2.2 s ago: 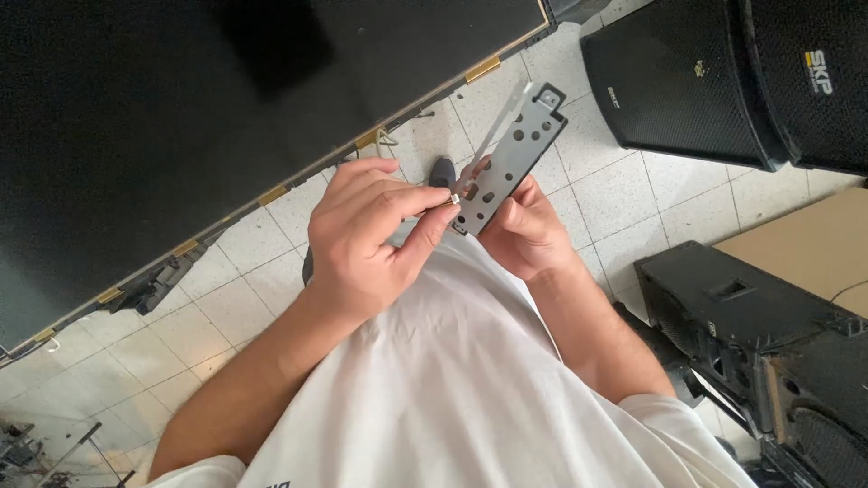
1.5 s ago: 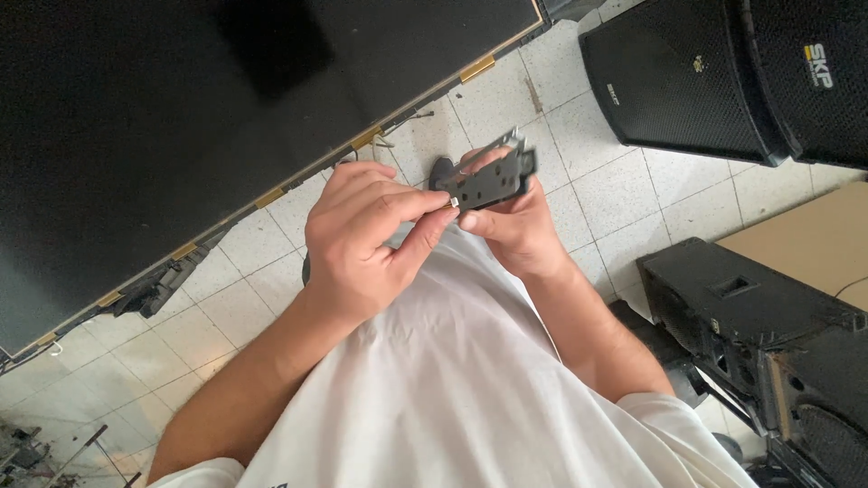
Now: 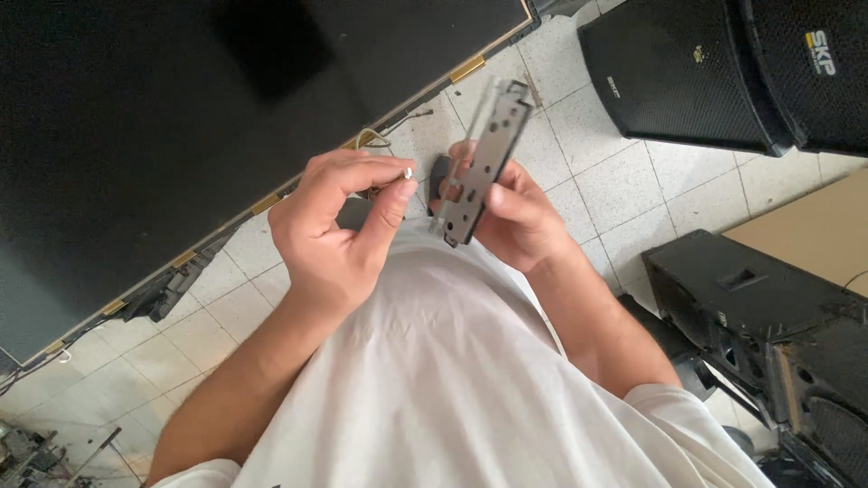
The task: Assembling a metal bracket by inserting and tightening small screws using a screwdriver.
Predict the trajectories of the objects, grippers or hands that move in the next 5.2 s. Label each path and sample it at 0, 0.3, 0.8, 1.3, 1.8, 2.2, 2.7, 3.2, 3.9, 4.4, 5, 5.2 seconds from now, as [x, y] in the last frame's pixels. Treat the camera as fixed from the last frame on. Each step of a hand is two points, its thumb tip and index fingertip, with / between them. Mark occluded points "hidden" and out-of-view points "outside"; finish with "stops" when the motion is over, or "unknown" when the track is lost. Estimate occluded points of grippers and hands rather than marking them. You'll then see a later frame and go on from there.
black button panel on perforated metal bracket: [484, 163] [494, 168] [504, 164] [487, 167] [486, 147] [480, 150] [473, 158] [443, 207] [501, 159] [489, 159] [473, 190] [468, 181]
left hand: [405, 179]/[397, 176] [396, 174]/[391, 173] [399, 191]/[399, 196] [449, 212]/[443, 188] [407, 175]/[418, 166] [396, 163]/[413, 173] [391, 159]/[389, 182] [403, 159]/[411, 174] [412, 198]/[421, 197] [438, 211]/[423, 164] [456, 196]/[451, 180] [450, 190]/[443, 173]
right hand: [491, 194]/[459, 171] [518, 195]/[463, 157] [527, 187]/[478, 155] [502, 171]/[478, 168] [520, 162]/[495, 183] [512, 156]/[477, 168] [472, 191]/[476, 132] [417, 247]/[447, 179] [520, 169]/[504, 164] [503, 171]/[457, 148] [487, 187]/[471, 195] [478, 189]/[459, 203]

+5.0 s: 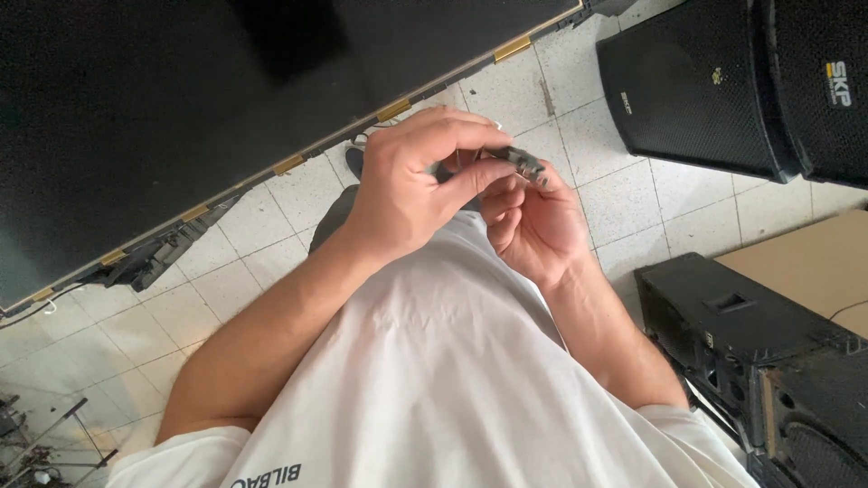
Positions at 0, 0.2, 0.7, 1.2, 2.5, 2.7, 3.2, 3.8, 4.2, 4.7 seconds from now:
black button panel on perforated metal bracket: [519, 163] [515, 153] [502, 144] [500, 158] [511, 159] [523, 157] [542, 151] [549, 153] [536, 134] [530, 138]
left hand: [512, 161]/[513, 142] [506, 155]/[503, 134] [499, 131]/[486, 113] [492, 121]/[486, 113] [493, 113]/[495, 116] [477, 137]/[490, 126] [484, 160]/[488, 150] [481, 155]/[489, 146] [476, 161]/[480, 155] [477, 162]/[482, 153]
right hand: [525, 167]/[509, 173] [515, 169]/[495, 181] [524, 179]/[532, 193] [509, 198]/[507, 182] [526, 180]/[504, 194] [533, 177]/[504, 180] [540, 177]/[513, 180] [538, 180]/[508, 179] [538, 173]/[532, 152] [526, 190]/[534, 150]

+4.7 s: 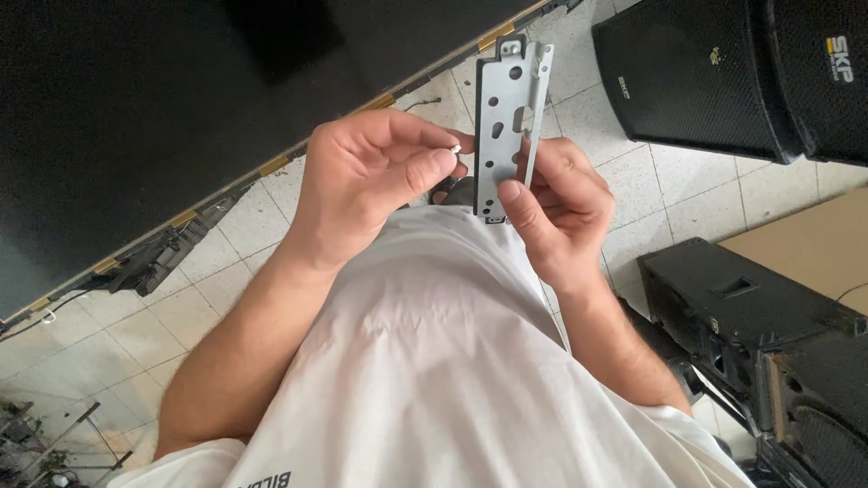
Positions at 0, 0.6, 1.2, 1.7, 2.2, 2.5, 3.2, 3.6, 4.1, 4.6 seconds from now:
black button panel on perforated metal bracket: [510, 131] [521, 129] [508, 117] [503, 107] [498, 101] [492, 107] [495, 121] [494, 126] [496, 131] [496, 140]
left hand: [451, 159]/[457, 150] [462, 157]/[467, 147] [439, 92]/[437, 88] [478, 94]/[478, 96] [472, 88]/[481, 85] [478, 93]/[498, 89] [484, 114]/[507, 103] [465, 115]/[496, 123] [476, 120]/[501, 140] [487, 133]/[504, 140]
right hand: [508, 185]/[515, 143] [506, 171]/[513, 152] [510, 171]/[527, 119] [529, 151]/[519, 108] [551, 136]/[520, 100] [523, 147]/[513, 98] [500, 169]/[532, 82] [501, 175]/[547, 70] [519, 159]/[541, 81] [520, 156]/[531, 85]

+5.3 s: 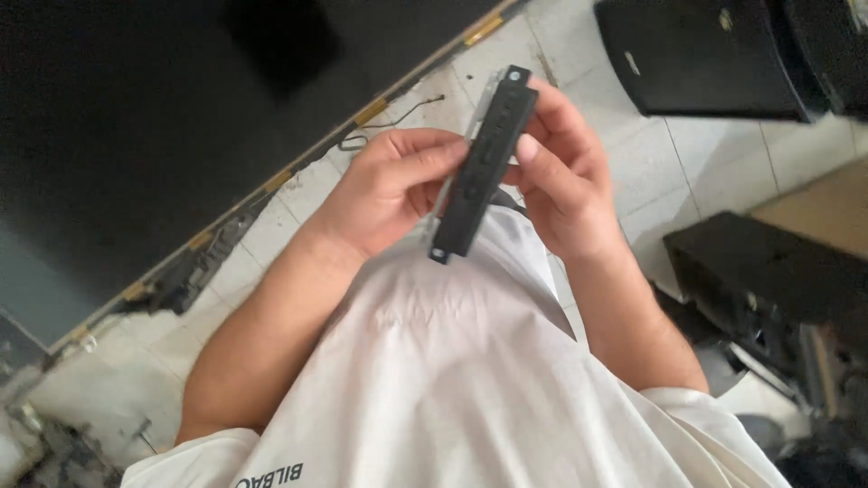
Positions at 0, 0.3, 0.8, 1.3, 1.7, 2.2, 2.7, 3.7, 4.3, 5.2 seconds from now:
black button panel on perforated metal bracket: [483, 163] [465, 170] [403, 200] [400, 200] [390, 193] [386, 189] [381, 203] [359, 228] [366, 241] [385, 231]
thin gray cable with white connector: hidden hidden hidden [307, 247] [285, 244] [277, 243] [257, 239] [234, 265] hidden hidden
left hand: [465, 145]/[498, 162] [453, 153]/[471, 189] [371, 188]/[383, 220] [330, 203]/[362, 220] [304, 201]/[339, 223] [291, 190]/[331, 226] [286, 176]/[289, 227] [266, 215]/[289, 266] [281, 245]/[300, 288] [347, 258]/[354, 240]
right hand: [519, 141]/[504, 87] [501, 161]/[518, 86] [442, 193]/[471, 158] [458, 195]/[484, 159] [455, 175]/[475, 148] [454, 164]/[465, 156] [449, 171]/[463, 177] [406, 172]/[394, 173] [386, 179]/[376, 182] [344, 230]/[379, 184]

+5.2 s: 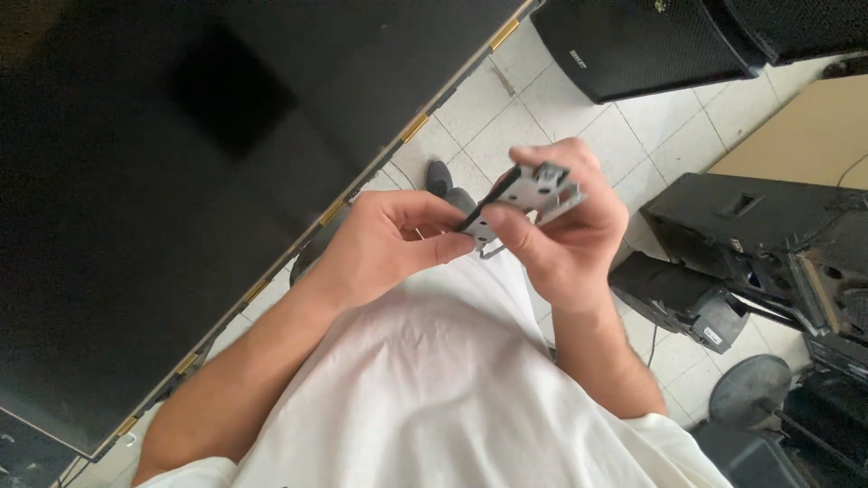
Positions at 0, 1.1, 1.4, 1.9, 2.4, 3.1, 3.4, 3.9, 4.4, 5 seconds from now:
black button panel on perforated metal bracket: [519, 206] [523, 192] [526, 188] [523, 179] [528, 178] [534, 174] [533, 164] stops
left hand: [475, 246]/[472, 230] [475, 249]/[470, 248] [475, 250]/[471, 245] [478, 257]/[492, 238] [489, 251]/[472, 222] [476, 245]/[479, 224] [473, 247]/[476, 223] [477, 251]/[476, 231] [467, 241]/[467, 223] [469, 244]/[470, 227]
right hand: [490, 211]/[521, 159] [540, 186]/[532, 133] [547, 172]/[530, 129] [541, 161]/[528, 107] [542, 167]/[533, 88] [587, 139]/[520, 89] [582, 135]/[525, 91] [571, 141]/[531, 110] [577, 141]/[534, 113] [576, 146]/[537, 116]

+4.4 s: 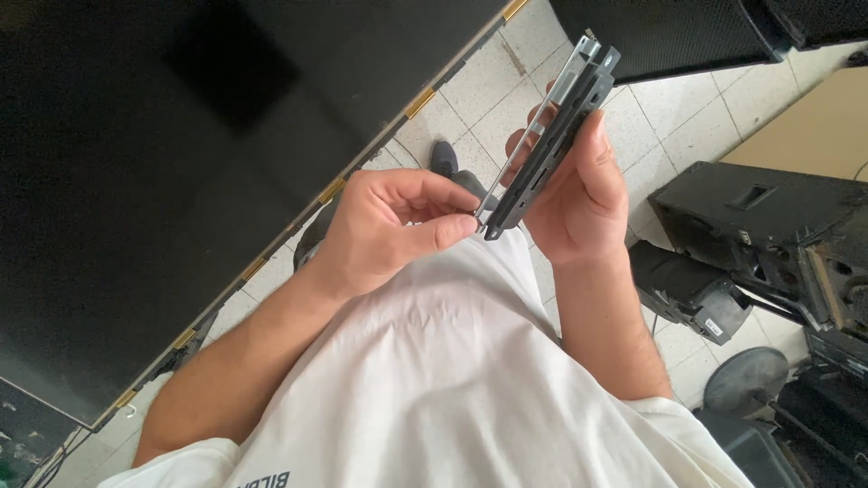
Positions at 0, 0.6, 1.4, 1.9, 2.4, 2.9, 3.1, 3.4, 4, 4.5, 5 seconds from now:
black button panel on perforated metal bracket: [548, 138] [549, 144] [524, 132] [507, 130] [517, 140] [571, 139] [578, 124] [571, 119] [574, 227] [620, 224] [690, 117]
thin gray cable with white connector: hidden hidden hidden hidden hidden [375, 164] [388, 175] [444, 195] [518, 335] [478, 299] [476, 272]
left hand: [473, 225]/[474, 206] [476, 229]/[477, 210] [449, 210]/[460, 196] [437, 212]/[444, 196] [451, 220]/[459, 204] [382, 175]/[386, 159] [397, 184]/[398, 164] [450, 213]/[440, 169] [517, 338]/[523, 332] [485, 310]/[477, 289] [482, 280]/[472, 270]
right hand: [595, 121]/[551, 89] [593, 126]/[553, 93] [536, 173]/[521, 101] [491, 188]/[499, 96] [526, 143]/[512, 85] [598, 107]/[550, 77] [602, 95]/[552, 75] [585, 88]/[520, 86] [582, 203]/[523, 191] [625, 203]/[561, 190] [702, 88]/[629, 90]

